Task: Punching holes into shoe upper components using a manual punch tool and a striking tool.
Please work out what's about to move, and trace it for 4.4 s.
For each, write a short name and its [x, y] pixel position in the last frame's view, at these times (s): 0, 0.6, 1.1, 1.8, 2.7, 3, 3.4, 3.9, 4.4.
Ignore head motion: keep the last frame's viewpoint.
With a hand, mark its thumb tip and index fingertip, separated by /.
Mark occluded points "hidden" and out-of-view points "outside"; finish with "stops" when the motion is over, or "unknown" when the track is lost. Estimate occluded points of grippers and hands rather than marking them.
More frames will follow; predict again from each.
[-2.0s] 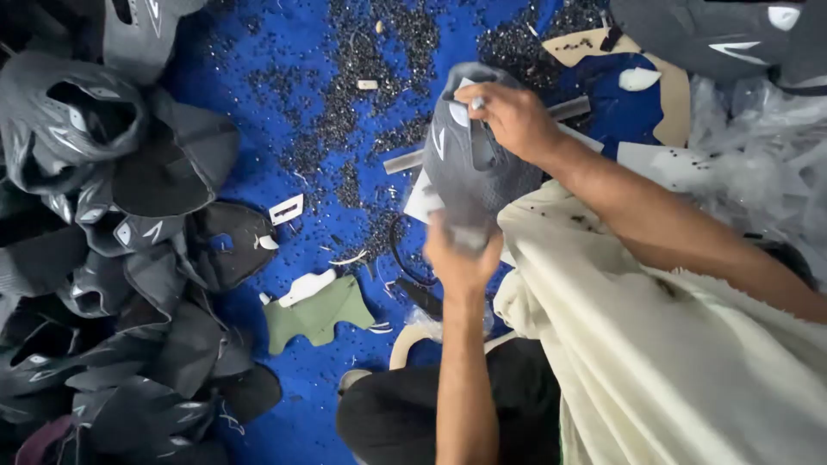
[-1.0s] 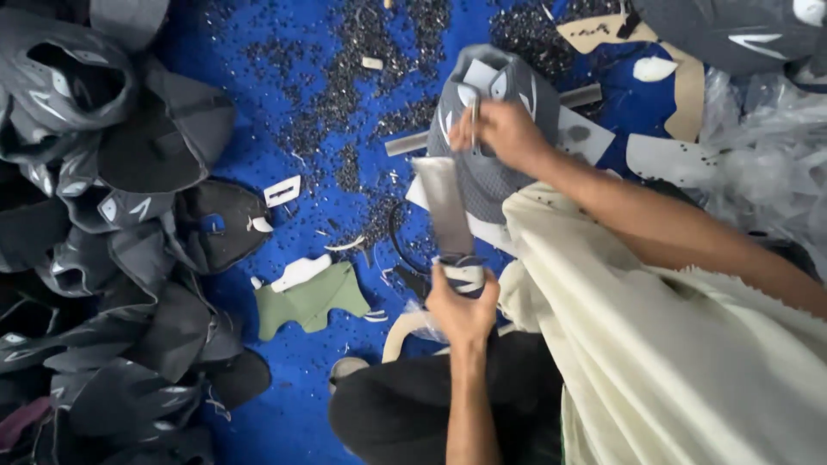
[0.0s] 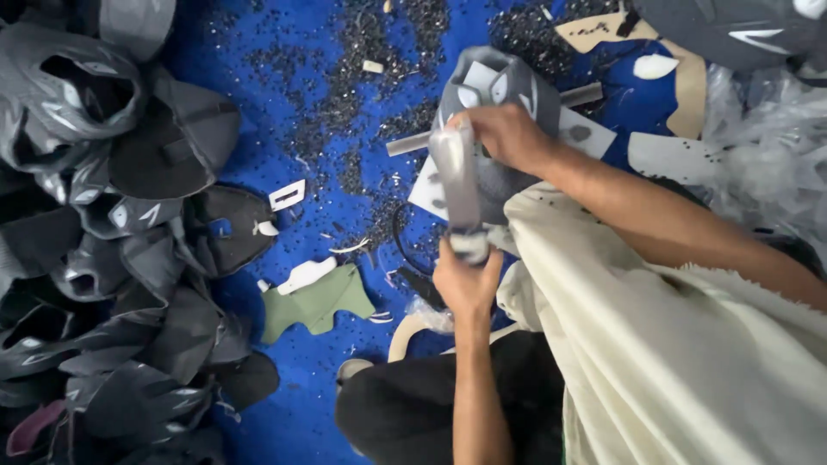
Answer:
flat metal striking bar with wrapped handle: [461, 200] [455, 208] [452, 181] [475, 331] [475, 331] [475, 331] [475, 331] [475, 306] [317, 431]
thin metal hole punch: hidden [468, 89] [460, 90] hidden [564, 136] [545, 134] [523, 131] [500, 129] [497, 146]
gray shoe upper: [499, 139] [500, 133] [492, 132] [501, 107] hidden hidden hidden hidden hidden
gray shoe upper: [730, 28] [730, 28] [730, 28] outside [489, 165] [480, 65] [493, 127] [497, 139] [488, 141]
left hand: [494, 236]/[463, 239] [489, 239]/[463, 233] [475, 219]/[432, 202] [479, 119]/[433, 103] [437, 171]/[431, 155] [431, 117]/[443, 90] [488, 227]/[496, 190] [495, 346]/[448, 308] [465, 362]/[381, 333]
right hand: [467, 129]/[454, 121] [458, 104]/[450, 101] [459, 83]/[448, 73] [754, 27]/outside [530, 176]/[523, 125] [534, 47]/[494, 25] [559, 184]/[526, 149] [489, 129]/[487, 131] [491, 147]/[477, 145]

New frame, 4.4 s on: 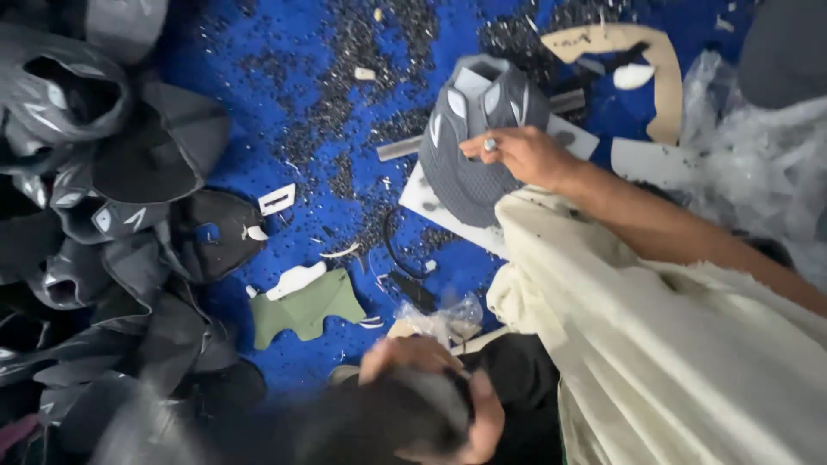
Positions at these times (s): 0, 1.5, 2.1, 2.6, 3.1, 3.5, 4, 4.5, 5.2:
flat metal striking bar with wrapped handle: [310, 426] [473, 210] [447, 207] [448, 232] [399, 446] [434, 232] [448, 220] [451, 208] [394, 233]
thin metal hole punch: [490, 146] [497, 103] [499, 64] [517, 39] [457, 130] [467, 121] [467, 129] [458, 104] [463, 69]
left hand: [460, 356]/[375, 328] [509, 250]/[481, 237] [499, 251]/[467, 248] [492, 267]/[463, 252] [470, 391]/[453, 400] [478, 262]/[452, 260] [481, 253]/[454, 244] [482, 249]/[457, 244] [469, 261]/[433, 265]
right hand: [483, 147]/[470, 145] [482, 103]/[475, 106] [498, 59]/[493, 70] [516, 30]/[505, 44] [453, 136]/[443, 139] [460, 116]/[457, 121] [455, 123]/[451, 130] [455, 111]/[447, 113] [453, 67]/[452, 75]

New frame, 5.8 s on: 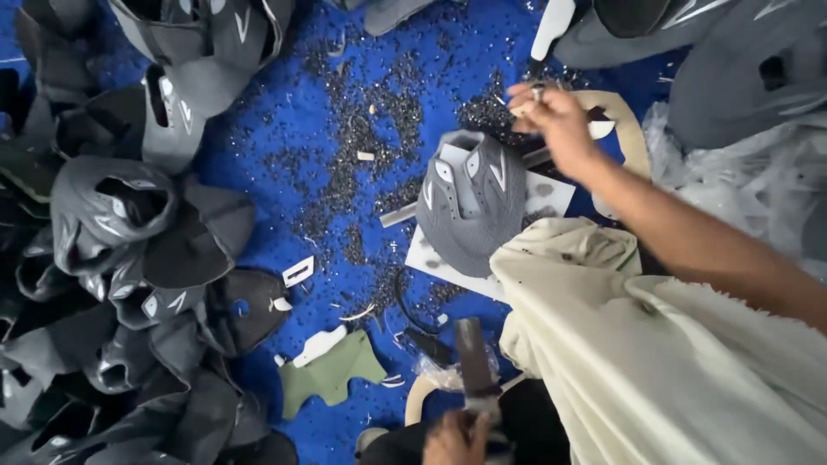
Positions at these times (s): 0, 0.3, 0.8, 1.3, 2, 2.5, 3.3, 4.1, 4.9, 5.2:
thin metal hole punch: [536, 96] [694, 10] [606, 220] hidden hidden hidden [557, 144] [490, 258] stops
gray shoe upper: [646, 23] outside [506, 253] [463, 208] [470, 195] [476, 197] [480, 194] stops
cream cloth sheet: [665, 368] [665, 368] [665, 368] [665, 368] [665, 368] [665, 368] [665, 368] [692, 406] [711, 423] [711, 418]
left hand: [482, 405]/[449, 391] [454, 224]/[420, 222] [474, 261]/[400, 252] [418, 214]/[412, 203] [480, 269]/[483, 237] [443, 225]/[386, 219] [449, 219]/[427, 224] [631, 397]/[627, 355] [647, 454]/[662, 425] [667, 413]/[670, 379]
right hand: [532, 103]/[520, 93] [661, 5]/outside [563, 227]/[550, 211] [494, 203]/[491, 179] [532, 236]/[505, 215] [550, 163]/[537, 154] [548, 143]/[541, 136] [490, 272]/[484, 277] stops

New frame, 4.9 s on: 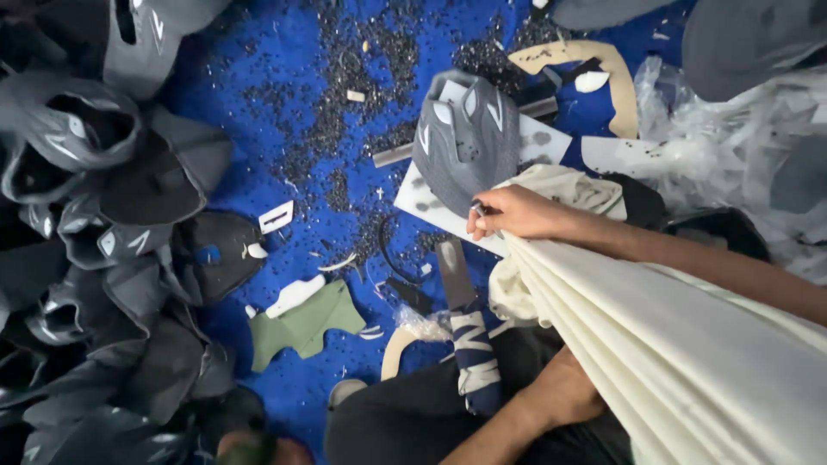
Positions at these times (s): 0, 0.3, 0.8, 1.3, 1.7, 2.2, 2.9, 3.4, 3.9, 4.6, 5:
flat metal striking bar with wrapped handle: [465, 316] [465, 316] [465, 316] [465, 316] [463, 300] [470, 303] [455, 217] [421, 338] [367, 245] [385, 331] [422, 192]
thin metal hole punch: [479, 209] [480, 207] [479, 221] [487, 189] [478, 117] [468, 133] [488, 95] [474, 130] [471, 105] [469, 96] [469, 66]
cream cloth sheet: [685, 349] [683, 345] [664, 324] [649, 263] [634, 220] stops
left hand: [619, 390]/[635, 363] [641, 350]/[645, 320] [616, 336]/[614, 291] [549, 313]/[544, 298] [499, 326]/[444, 303] [508, 337]/[459, 318] [496, 258]/[471, 254] [502, 246]/[467, 230] [478, 260]/[434, 260] [471, 242]/[436, 247] [473, 224]/[448, 228]
right hand: [478, 222]/[473, 227] [479, 221]/[475, 226] [478, 231]/[475, 235] [485, 183]/[476, 193] [475, 119]/[465, 118] [470, 137]/[463, 142] [484, 97]/[479, 107] [473, 133]/[461, 131] [465, 105]/[458, 110] [463, 97]/[456, 100] [465, 53]/[461, 63]

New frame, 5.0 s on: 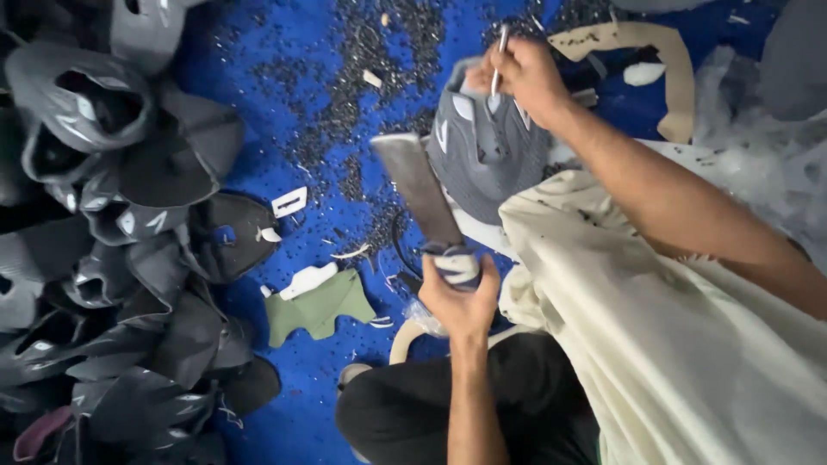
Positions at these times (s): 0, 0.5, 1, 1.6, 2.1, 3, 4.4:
flat metal striking bar with wrapped handle: [433, 217] [474, 180] [463, 191] [467, 252] [406, 275] [371, 453] [429, 219]
thin metal hole punch: [499, 61] [492, 80] [484, 98] [502, 103] [462, 140] [463, 124] [474, 68]
gray shoe upper: [488, 142] [480, 161] [486, 144] [483, 148] [490, 146] [488, 143] [486, 149]
left hand: [486, 253]/[460, 252] [499, 237]/[469, 233] [493, 216]/[461, 212] [503, 291]/[489, 280] [478, 310]/[440, 308] [447, 381]/[386, 368] [480, 258]/[454, 254]
right hand: [495, 45]/[490, 56] [482, 118]/[475, 104] [482, 102]/[470, 90] [493, 100]/[483, 103] [456, 147]/[453, 149] [458, 133]/[458, 138] [460, 73]/[456, 80]

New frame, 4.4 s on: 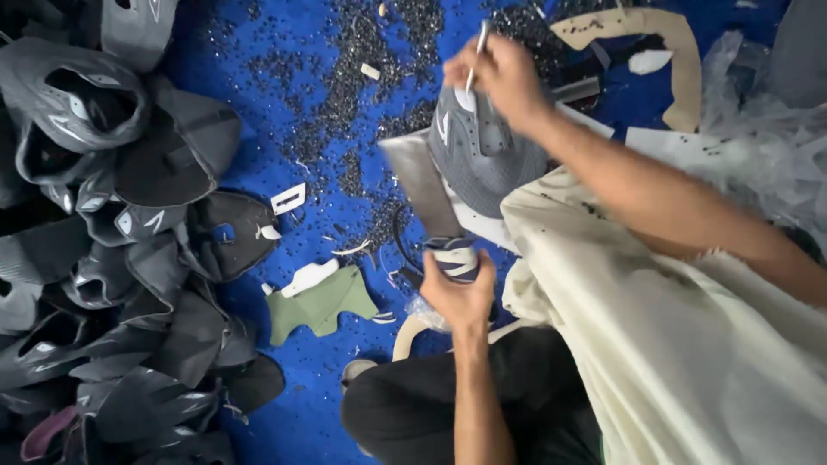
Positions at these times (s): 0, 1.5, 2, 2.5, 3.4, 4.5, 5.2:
flat metal striking bar with wrapped handle: [433, 211] [492, 335] [492, 335] [492, 335] [420, 287] [490, 198] [485, 196]
thin metal hole punch: [476, 57] [658, 1] hidden hidden [491, 129] [496, 130] [493, 112]
gray shoe upper: hidden [543, 10] [480, 75] [492, 128] stops
left hand: [484, 248]/[458, 245] [404, 112]/[324, 82] [429, 135]/[456, 94] [496, 221]/[496, 189] [498, 350]/[416, 312] [507, 238]/[483, 233] [514, 246]/[481, 232]
right hand: [461, 63]/[457, 69] [620, 18]/outside [533, 44]/[488, 31] [554, 183]/[521, 157] [492, 136]/[481, 133] [496, 130]/[477, 123] [491, 123]/[477, 112]

